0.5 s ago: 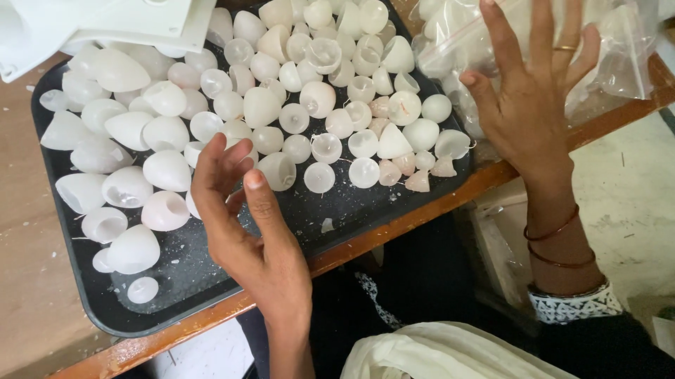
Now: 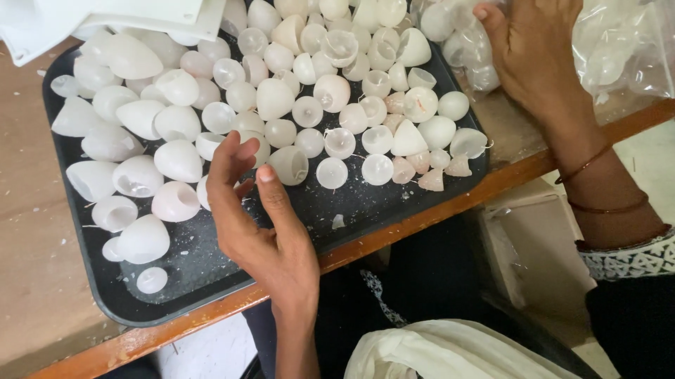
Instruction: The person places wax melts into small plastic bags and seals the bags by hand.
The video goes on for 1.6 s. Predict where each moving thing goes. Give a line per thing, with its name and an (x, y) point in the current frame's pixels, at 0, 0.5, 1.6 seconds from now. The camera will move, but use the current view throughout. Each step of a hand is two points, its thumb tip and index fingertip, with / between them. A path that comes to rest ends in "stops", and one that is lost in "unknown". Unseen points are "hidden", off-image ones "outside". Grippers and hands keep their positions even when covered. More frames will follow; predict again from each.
left hand: (263, 166)/(233, 139) (256, 173)/(232, 144) (336, 185)/(348, 163)

